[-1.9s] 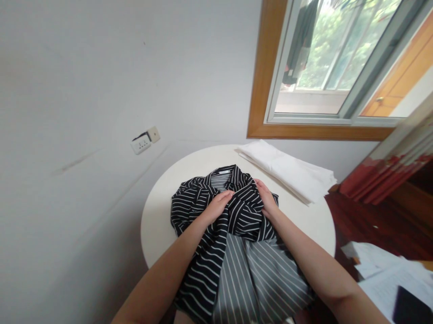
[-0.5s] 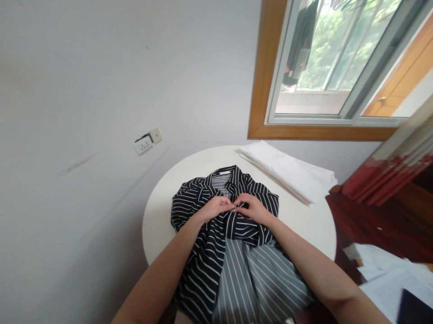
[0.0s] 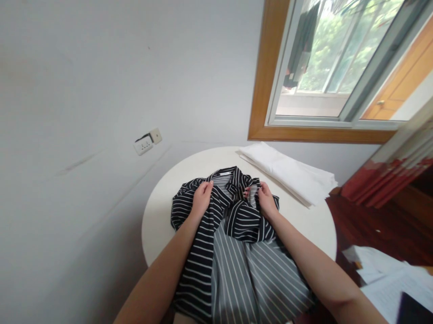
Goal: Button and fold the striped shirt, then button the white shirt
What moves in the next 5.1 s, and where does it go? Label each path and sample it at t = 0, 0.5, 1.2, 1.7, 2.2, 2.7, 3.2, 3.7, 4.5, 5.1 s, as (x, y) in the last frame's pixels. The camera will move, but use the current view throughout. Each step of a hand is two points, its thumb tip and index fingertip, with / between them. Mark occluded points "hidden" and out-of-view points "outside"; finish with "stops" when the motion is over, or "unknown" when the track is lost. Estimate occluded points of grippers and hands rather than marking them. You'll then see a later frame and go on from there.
black and white striped shirt: (233, 241) (234, 250) (244, 273) (270, 211) (180, 241) (155, 130) (192, 166) (188, 167) (161, 185) (170, 188)
white button-up shirt: (291, 172) (291, 172) (291, 172) (291, 172) (291, 172) (291, 172) (291, 172) (291, 172) (290, 167) (212, 254)
left hand: (214, 184)/(215, 190) (195, 183)/(191, 176) (226, 172)/(227, 170) (268, 147)/(250, 111) (167, 134)/(170, 134) (174, 122)/(174, 110) (197, 182)/(198, 169) (176, 183)/(184, 177) (196, 181)/(199, 170) (195, 208)/(195, 199)

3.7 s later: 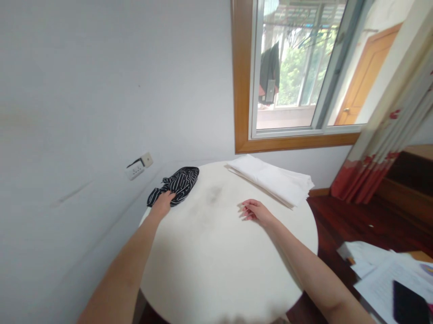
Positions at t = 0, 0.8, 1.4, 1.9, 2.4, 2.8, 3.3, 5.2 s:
black and white striped shirt: (177, 184) (151, 200) (158, 201) stops
white button-up shirt: (273, 177) (262, 184) (199, 268) (206, 259) (221, 276) (252, 270) (249, 267) outside
left hand: (168, 203)/(176, 196) (187, 197)/(189, 187) (186, 224)/(187, 215) (182, 274)/(183, 251) (266, 221)/(271, 214) (264, 236)/(269, 223) (235, 214)/(242, 207) (196, 207)/(191, 206)
right hand: (245, 204)/(243, 204) (285, 163)/(281, 164) (259, 300)/(242, 321) outside (280, 228)/(263, 232) (292, 208)/(291, 203) (260, 231)/(261, 227) (253, 182)/(253, 186)

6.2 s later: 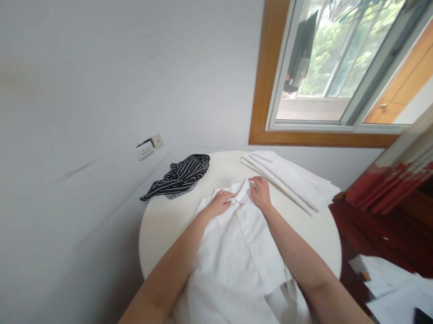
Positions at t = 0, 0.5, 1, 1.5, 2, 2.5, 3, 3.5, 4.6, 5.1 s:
left hand: (230, 202)/(237, 196) (229, 199)/(235, 196) (231, 199)/(235, 195) (233, 197)/(234, 197) (234, 196)/(234, 195) (235, 196)/(235, 197) (236, 196)/(232, 196) (235, 197)/(232, 201) (238, 203)/(241, 200) (232, 202)/(233, 201)
right hand: (254, 188)/(249, 181) (239, 197)/(235, 195) (239, 193)/(239, 196) (238, 195)/(238, 197) (238, 195)/(237, 197) (239, 195)/(239, 198) (239, 193)/(239, 199) (236, 203)/(231, 197) unknown

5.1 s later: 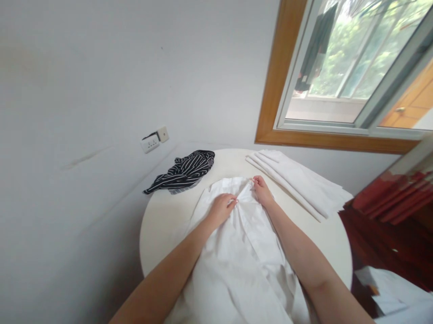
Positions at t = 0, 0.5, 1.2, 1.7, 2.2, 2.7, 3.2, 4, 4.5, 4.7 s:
white button-up shirt: (238, 254) (236, 249) (237, 257) (239, 261) (240, 263) (240, 259) (239, 265) (239, 264) (240, 260) (242, 245)
left hand: (236, 201)/(237, 200) (235, 200)/(237, 199) (235, 198)/(237, 199) (239, 205)/(238, 205) (229, 197)/(230, 193) (243, 212)/(245, 209) (242, 217)/(245, 215) (243, 220)/(240, 223) (225, 194)/(226, 198) (212, 189)/(212, 189)
right hand: (252, 180)/(253, 181) (252, 180)/(251, 181) (238, 211)/(235, 196) (241, 206)/(241, 206) (253, 196)/(253, 199) (260, 190)/(260, 195) (256, 200)/(255, 189) (241, 223)/(240, 220) (260, 199)/(259, 198) (271, 190)/(271, 190)

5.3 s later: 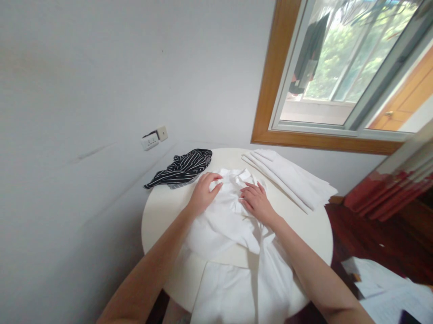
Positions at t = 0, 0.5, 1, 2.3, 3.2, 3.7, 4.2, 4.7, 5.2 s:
white button-up shirt: (237, 236) (237, 236) (236, 237) (237, 237) (233, 202) (235, 217) (233, 247) stops
left hand: (222, 184)/(223, 179) (237, 201)/(241, 202) (237, 204)/(241, 203) (237, 208)/(236, 212) (213, 154)/(204, 156) (212, 150)/(210, 154) (243, 195)/(250, 189) (235, 197)/(243, 196) (237, 200)/(239, 198)
right hand: (242, 201)/(239, 198) (242, 196)/(241, 199) (241, 199)/(240, 203) (238, 209)/(237, 210) (287, 154)/(277, 150) (292, 140)/(285, 139) (267, 168)/(262, 166) (245, 197)/(240, 192) (245, 199)/(242, 197)

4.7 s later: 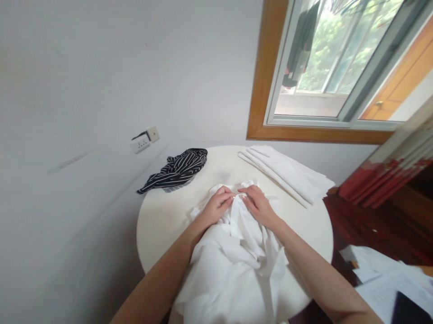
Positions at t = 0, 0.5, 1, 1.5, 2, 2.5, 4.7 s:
white button-up shirt: (231, 252) (231, 249) (233, 251) (233, 251) (234, 249) (236, 249) (176, 160)
left hand: (234, 198)/(241, 197) (235, 200)/(238, 199) (238, 214)/(238, 215) (239, 206)/(235, 211) (224, 190)/(225, 198) (225, 183)/(222, 179) (169, 125)/(171, 123)
right hand: (244, 198)/(238, 192) (244, 200)/(241, 198) (243, 216)/(236, 213) (244, 211)/(239, 210) (249, 208)/(247, 205) (259, 196)/(256, 206) (241, 125)/(239, 127)

